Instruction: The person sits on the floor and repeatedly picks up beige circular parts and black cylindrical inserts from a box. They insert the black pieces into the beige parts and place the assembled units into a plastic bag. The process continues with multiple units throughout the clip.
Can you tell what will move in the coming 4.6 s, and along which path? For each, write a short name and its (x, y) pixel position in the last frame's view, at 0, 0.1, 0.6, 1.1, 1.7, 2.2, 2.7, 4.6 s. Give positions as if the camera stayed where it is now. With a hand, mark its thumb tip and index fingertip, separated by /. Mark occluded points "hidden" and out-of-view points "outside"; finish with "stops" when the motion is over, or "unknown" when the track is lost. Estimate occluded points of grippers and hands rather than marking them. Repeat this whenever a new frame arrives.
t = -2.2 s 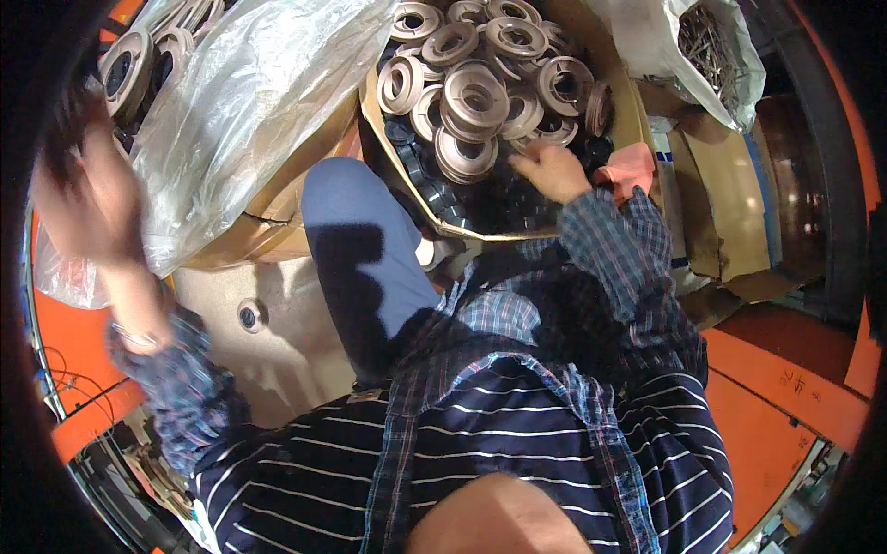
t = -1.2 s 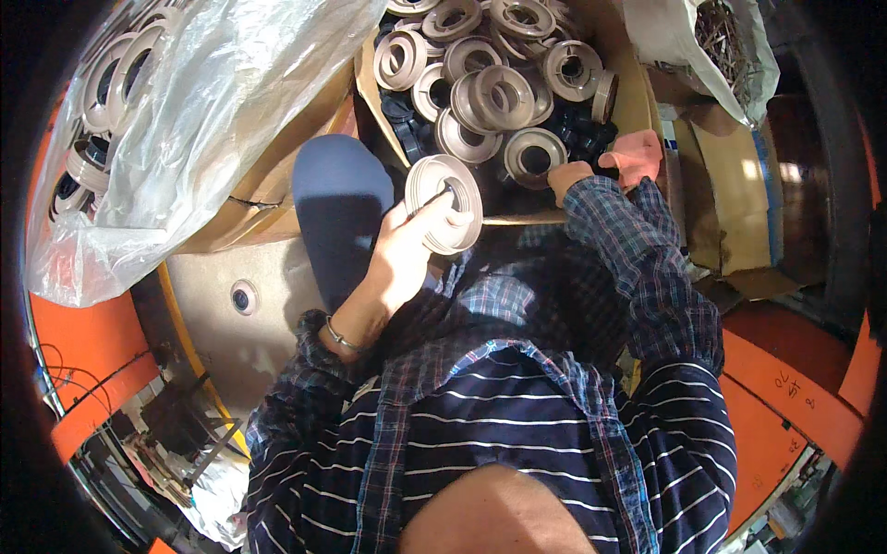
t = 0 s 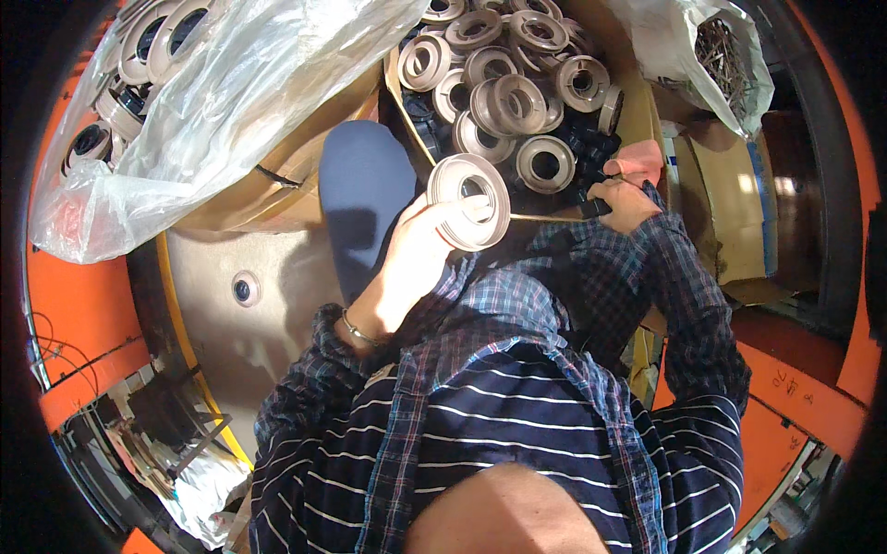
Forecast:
beige plastic ring: (468, 202) (478, 200) (496, 210) (514, 192) (526, 205) (183, 31) stops
beige plastic ring: (546, 163) (546, 163) (546, 163) (546, 163) (546, 163) (544, 163) (541, 151) (494, 191)
black cylindrical insert: (596, 208) (594, 192) (514, 210) (518, 207) (524, 203) (334, 83) (188, 30) (188, 30)
left hand: (462, 211)/(476, 193) (472, 210)/(486, 189) (487, 212)/(497, 186) (517, 234)/(504, 183) (506, 270)/(524, 202) unknown
right hand: (591, 216)/(590, 193) (580, 209)/(582, 189) (501, 232)/(519, 168) (540, 175)/(513, 174) (553, 172)/(491, 186) (556, 168)/(569, 168) (556, 141)/(555, 140) (503, 226)/(533, 172)

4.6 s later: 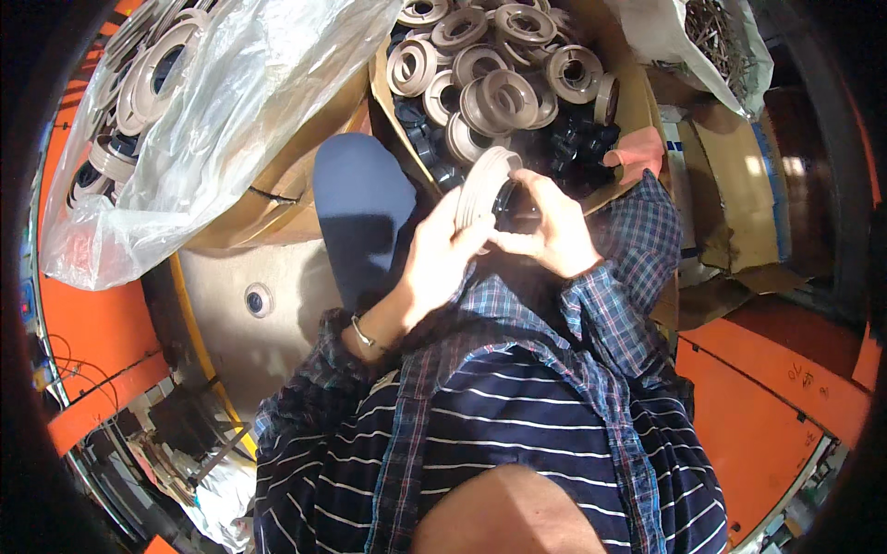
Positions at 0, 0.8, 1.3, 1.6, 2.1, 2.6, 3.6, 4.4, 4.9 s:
beige plastic ring: (507, 100) (507, 101) (487, 168) (460, 182) (461, 189) (460, 173) (497, 190) (503, 198) hidden
black cylindrical insert: hidden hidden hidden hidden hidden (485, 174) (494, 183) (503, 193) hidden
right hand: (494, 229)/(522, 171) (494, 128)/(508, 112) (550, 123)/(560, 147) (547, 136)/(551, 140) (532, 134)/(535, 139) (491, 206)/(489, 136) (512, 181)/(491, 189) (513, 172)/(475, 181) (475, 141)/(486, 123)

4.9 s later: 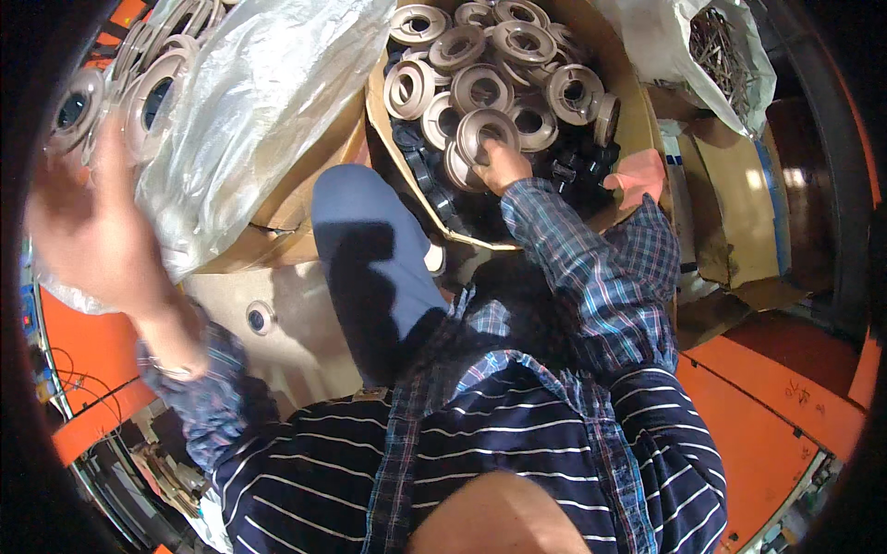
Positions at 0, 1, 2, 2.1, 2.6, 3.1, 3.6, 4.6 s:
beige plastic ring: (488, 137) (459, 209) (496, 221) (506, 244) outside outside outside hidden
black cylindrical insert: hidden (483, 192) (492, 212) (501, 232) outside outside outside hidden
large clear plastic bag: (222, 132) (222, 132) (222, 132) (222, 132) (222, 132) (224, 106) (194, 110) (197, 148)
right hand: (474, 165)/(486, 145) (494, 224)/(498, 191) (521, 206)/(471, 188) (515, 214)/(459, 199) outside/(437, 23) unknown

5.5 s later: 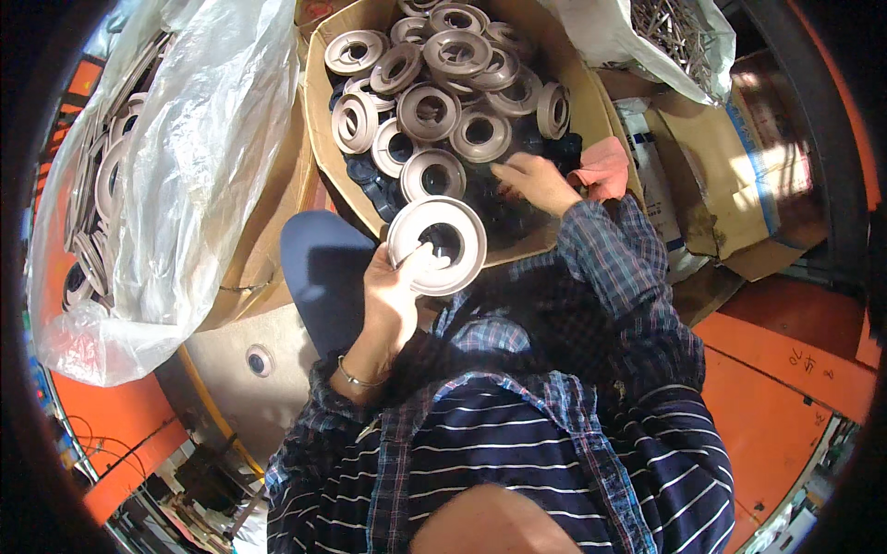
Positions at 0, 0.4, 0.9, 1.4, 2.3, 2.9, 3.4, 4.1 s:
beige plastic ring: (437, 245) (426, 242) (445, 237) (453, 239) (473, 236) (478, 256) (52, 220) hidden
beige plastic ring: (481, 133) (481, 133) (481, 133) (481, 133) (481, 133) (481, 133) (483, 133) (414, 255)
black cylindrical insert: hidden hidden (455, 268) (471, 261) (453, 246) (456, 264) hidden hidden
left hand: (422, 249)/(423, 229) (405, 249)/(414, 230) (424, 263)/(432, 237) (450, 282)/(444, 249) (471, 302)/(451, 252) (464, 329)/(463, 288) (63, 246)/(48, 227) (411, 249)/(411, 227)
right hand: (507, 178)/(504, 182) (531, 147)/(531, 137) (468, 249)/(458, 225) (460, 286)/(472, 225) (480, 233)/(460, 249) (491, 228)/(440, 266) (487, 165)/(487, 145) (491, 203)/(496, 199)

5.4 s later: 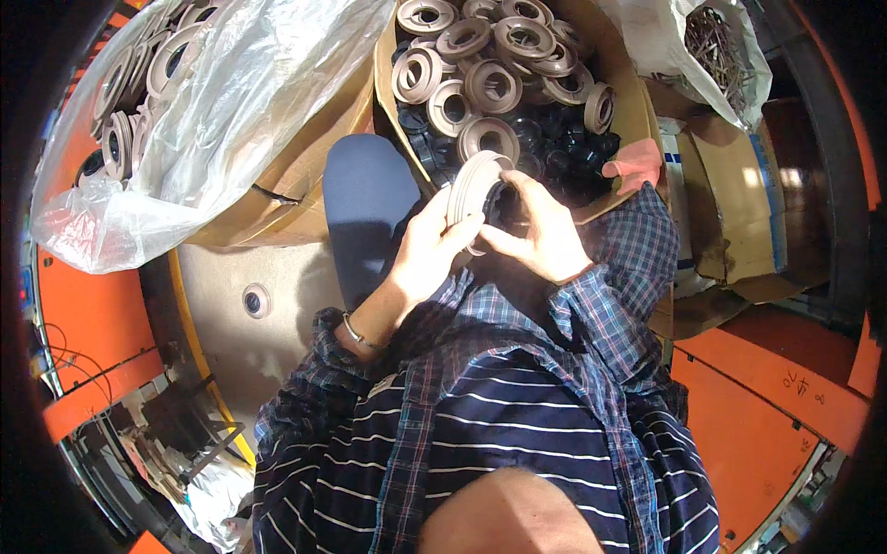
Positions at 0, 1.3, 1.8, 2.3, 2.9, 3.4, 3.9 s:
beige plastic ring: (488, 140) (488, 145) (461, 173) (477, 200) (482, 195) (496, 196) (487, 190)
black cylindrical insert: hidden hidden hidden hidden (500, 190) (513, 208) (508, 198)
right hand: (495, 211)/(513, 171) (470, 175)/(490, 157) (505, 166)/(502, 169) (556, 171)/(553, 162) (498, 222)/(506, 201) (514, 185)/(500, 185) (514, 201)/(520, 195)

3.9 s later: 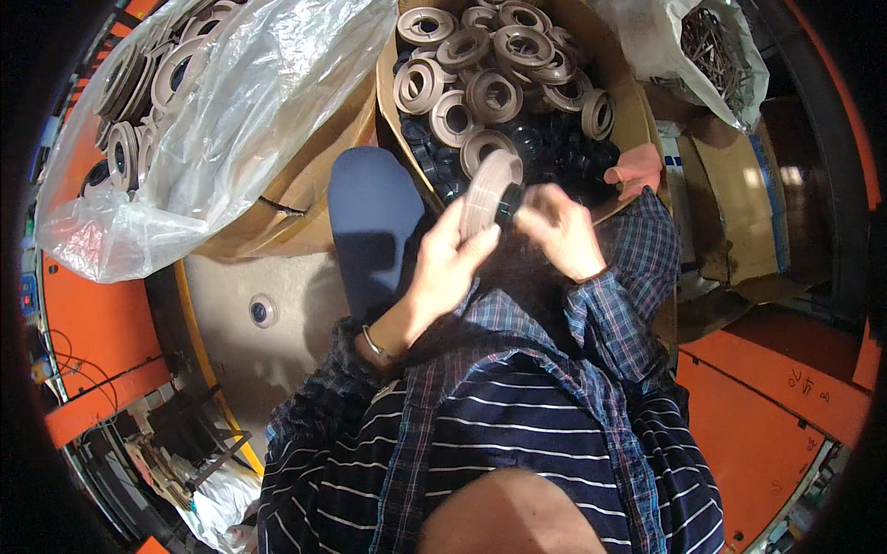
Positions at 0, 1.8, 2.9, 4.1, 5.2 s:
beige plastic ring: (597, 114) (469, 189) (502, 191) (530, 215) hidden
beige plastic ring: (488, 150) (488, 150) (488, 150) (488, 150) (461, 192)
left hand: (495, 233)/(492, 198) (471, 174)/(474, 162) (503, 234)/(489, 186) (508, 296)/(516, 232) (458, 174)/(459, 161)
right hand: (515, 209)/(522, 203) (568, 195)/(565, 184) (530, 166)/(502, 199) (537, 206)/(501, 206) (499, 147)/(498, 150)

